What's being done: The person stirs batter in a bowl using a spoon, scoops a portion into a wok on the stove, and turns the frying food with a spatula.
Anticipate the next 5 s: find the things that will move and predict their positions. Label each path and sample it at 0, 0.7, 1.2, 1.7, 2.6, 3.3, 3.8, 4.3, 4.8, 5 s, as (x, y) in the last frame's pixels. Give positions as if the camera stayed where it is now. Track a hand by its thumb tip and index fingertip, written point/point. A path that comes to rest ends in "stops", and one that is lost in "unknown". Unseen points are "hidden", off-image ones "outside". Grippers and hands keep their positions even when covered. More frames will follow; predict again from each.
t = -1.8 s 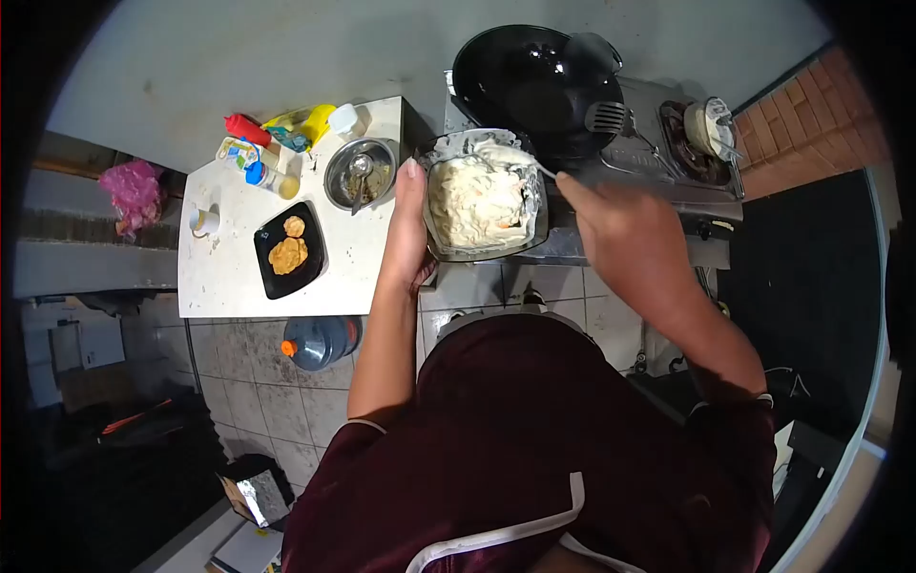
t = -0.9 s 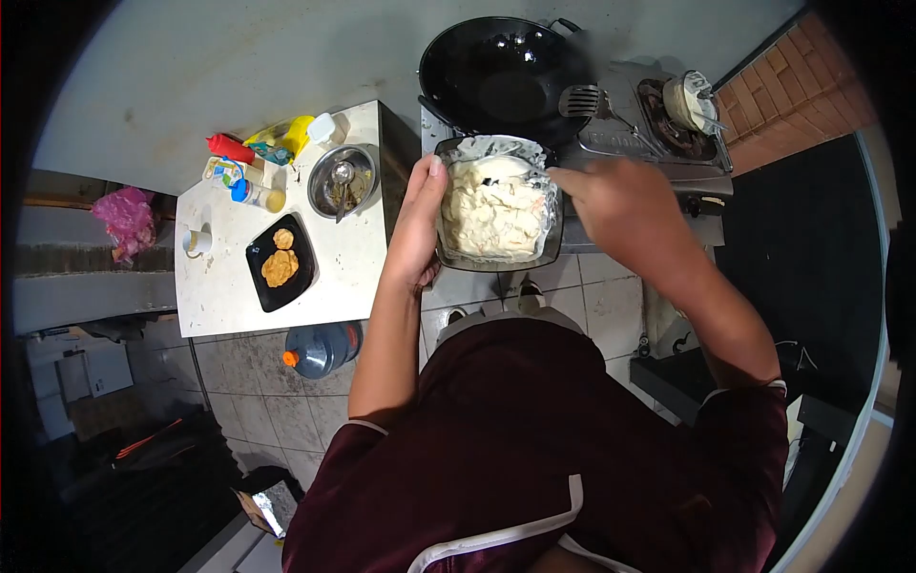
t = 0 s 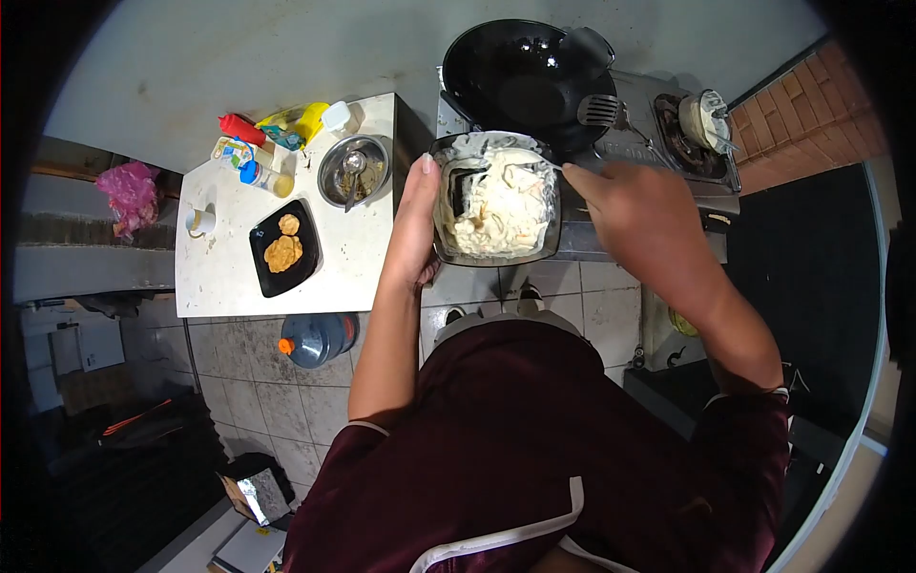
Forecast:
square glass bowl of batter: (495, 199) (487, 203) (477, 199) (475, 202) (462, 195) (466, 188) (474, 183) (476, 144) (489, 156) (478, 171)
metal spoon: (544, 163) (538, 173) (529, 228) (504, 225) (515, 194) (516, 200) (531, 162) (562, 112) (600, 57) (585, 75)
left hand: (426, 158)/(449, 154) (425, 165)/(443, 156) (416, 171)/(424, 167) (399, 177)/(428, 168) (391, 172)/(410, 161) (390, 163)/(423, 157) (402, 155)/(427, 149) (395, 119)/(430, 115) (414, 130)/(439, 127) (400, 147)/(433, 142)
right hand: (600, 197)/(590, 185) (586, 203)/(579, 193) (575, 234)/(564, 233) (532, 235)/(530, 233) (575, 207)/(577, 214) (554, 213)/(549, 214) (579, 184)/(570, 179) (613, 141)/(598, 132) (625, 76)/(615, 70) (604, 83)/(598, 76)

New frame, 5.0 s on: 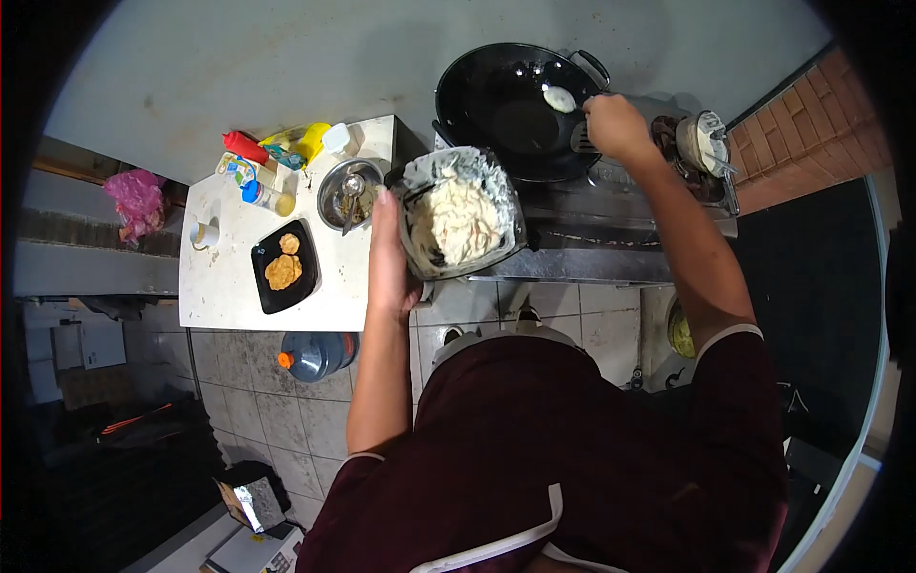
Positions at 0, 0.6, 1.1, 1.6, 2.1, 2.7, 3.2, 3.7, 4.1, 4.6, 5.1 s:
square glass bowl of batter: (458, 213) (432, 229) (433, 231) (434, 236) (434, 240) (433, 245) (434, 245) (446, 248) (450, 248) (439, 275) (434, 316)
metal spoon: (575, 106) (566, 126) (570, 129) (568, 129) (569, 131) (572, 129) (574, 128) (503, 193) (485, 228) (491, 245) (475, 290)
left hand: (380, 193)/(417, 182) (354, 220)/(389, 204) (357, 217)/(392, 203) (360, 225)/(393, 209) (358, 228)/(394, 212) (358, 233)/(394, 217) (360, 232)/(394, 215) (370, 227)/(410, 216) (378, 227)/(415, 219) (371, 267)/(404, 252) (379, 317)/(406, 293)
right hand: (594, 115)/(589, 107) (587, 136)/(585, 134) stops

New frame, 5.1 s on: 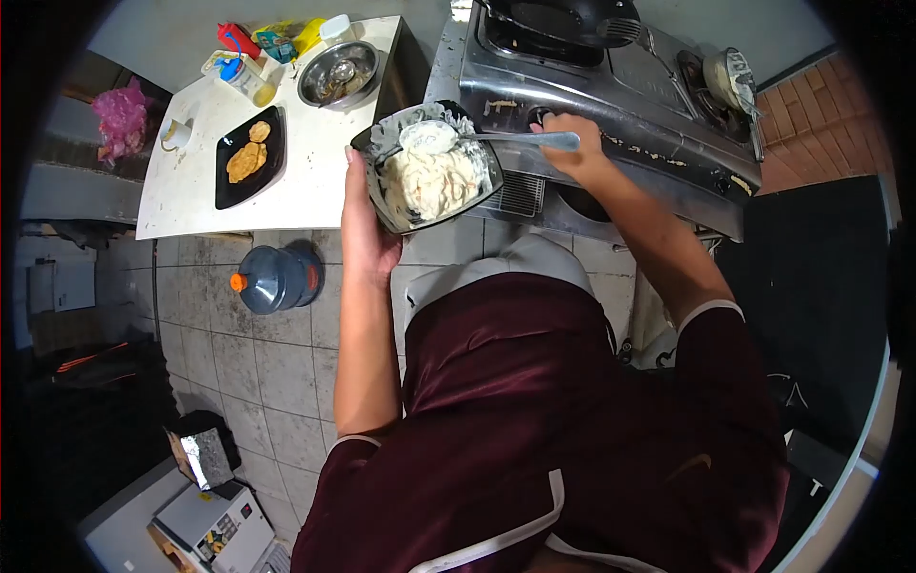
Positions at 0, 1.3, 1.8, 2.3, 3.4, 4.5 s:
square glass bowl of batter: (428, 168) (416, 182) (494, 88) (508, 60) outside outside
metal spoon: (490, 138) (475, 164) (568, 49) (633, 38) outside outside
black stove knob: (542, 117) (538, 117) hidden hidden (551, 100) (551, 100)
left hand: (352, 151)/(394, 139) (337, 169)/(377, 153) (399, 51)/(446, 56) (410, 16)/(446, 28) outside outside
right hand: (536, 129)/(551, 134) (527, 132)/(544, 124) (614, 63)/(597, 50) (677, 49)/(664, 40) outside outside

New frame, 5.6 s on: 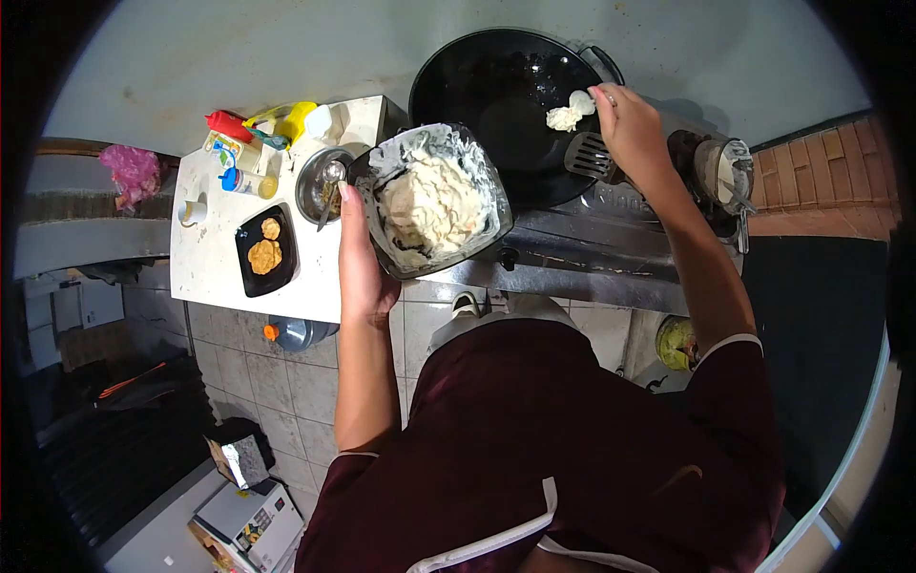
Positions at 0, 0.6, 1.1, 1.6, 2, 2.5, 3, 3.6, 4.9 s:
metal spoon: (595, 99) (574, 90) (582, 101) (585, 96) (581, 94) (584, 93) (580, 94) (576, 103) (573, 99)
right hand: (595, 91)/(598, 91) (585, 73)/(591, 85) (595, 71)/(602, 84) (602, 81)/(598, 87) (598, 76)/(593, 82) (598, 73)/(598, 82) (591, 80)/(591, 88) (584, 87)/(586, 88) (582, 83)/(581, 81)

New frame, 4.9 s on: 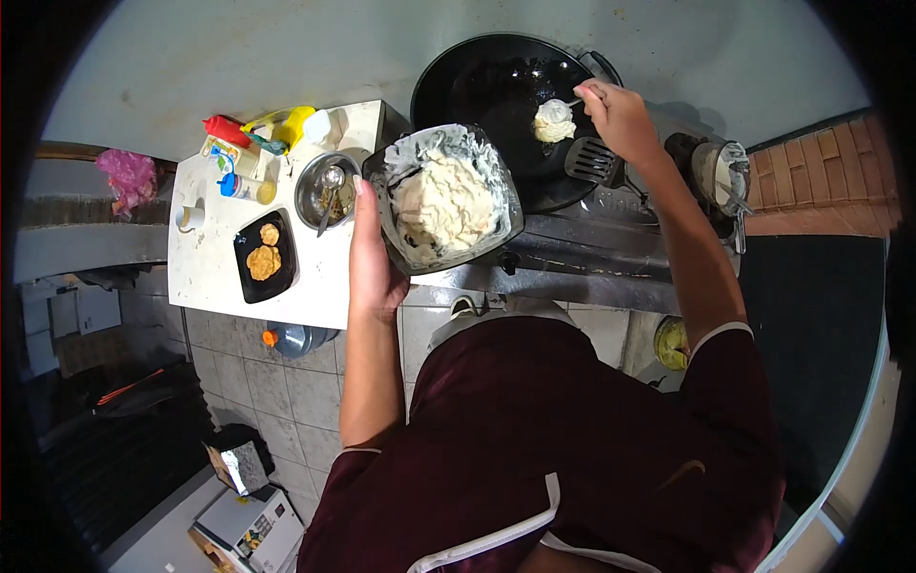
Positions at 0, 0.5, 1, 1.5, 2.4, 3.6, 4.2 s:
square glass bowl of batter: (445, 199) (449, 195) (458, 191) stops
metal spoon: (574, 103) (576, 98) (587, 99) (585, 101) (586, 87) (577, 88) (609, 83)
left hand: (358, 179)/(405, 167) (362, 173)/(409, 163) (371, 167)/(418, 159) stops
right hand: (583, 88)/(582, 86) (584, 91)/(583, 88) (600, 93)/(596, 87) (596, 91)/(593, 87) (601, 76)/(599, 74) (583, 85)/(582, 80) (631, 84)/(625, 84)

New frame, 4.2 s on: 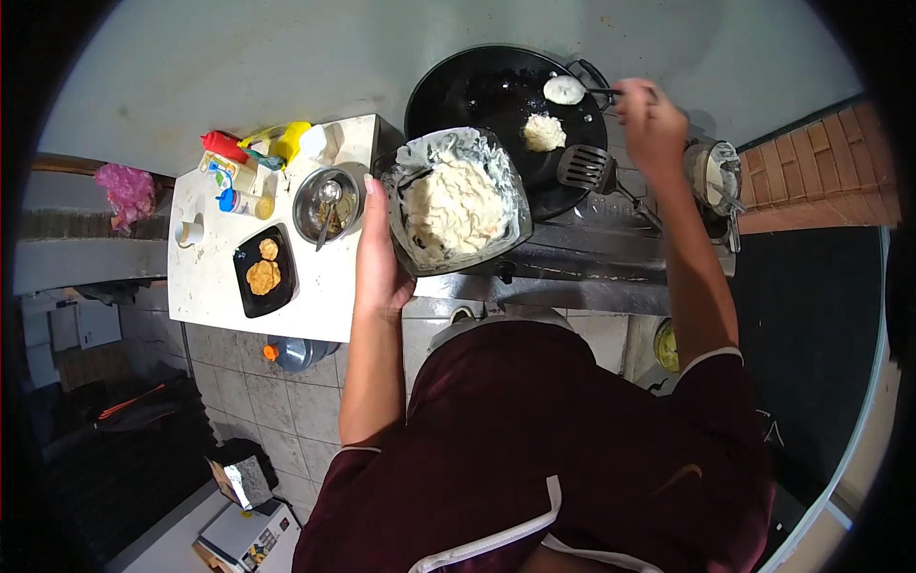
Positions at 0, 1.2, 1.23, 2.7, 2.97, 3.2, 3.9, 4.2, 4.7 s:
square glass bowl of batter: (454, 202) (323, 289) (320, 294) (363, 300) stops
metal spoon: (598, 90) (361, 244) (358, 249) (414, 287) stops
slotted spatula with gray handle: (617, 188) (617, 188) (617, 188) (617, 188) (617, 188) (617, 188) (700, 171) (702, 151) (601, 113)
left hand: (367, 178)/(417, 173) (263, 314)/(285, 291) (262, 319)/(284, 296) (315, 309)/(321, 304) (340, 252)/(350, 242) (395, 204)/(402, 194) (432, 177)/(435, 172) (446, 171)/(453, 169) (530, 190)/(533, 200)
right hand: (619, 91)/(612, 91) (349, 250)/(344, 241) (346, 255)/(341, 246) (421, 317)/(430, 320) (590, 269)/(595, 268) (704, 221)/(718, 200) (713, 218)/(716, 207) (698, 218)/(682, 214) (578, 159)/(557, 166)

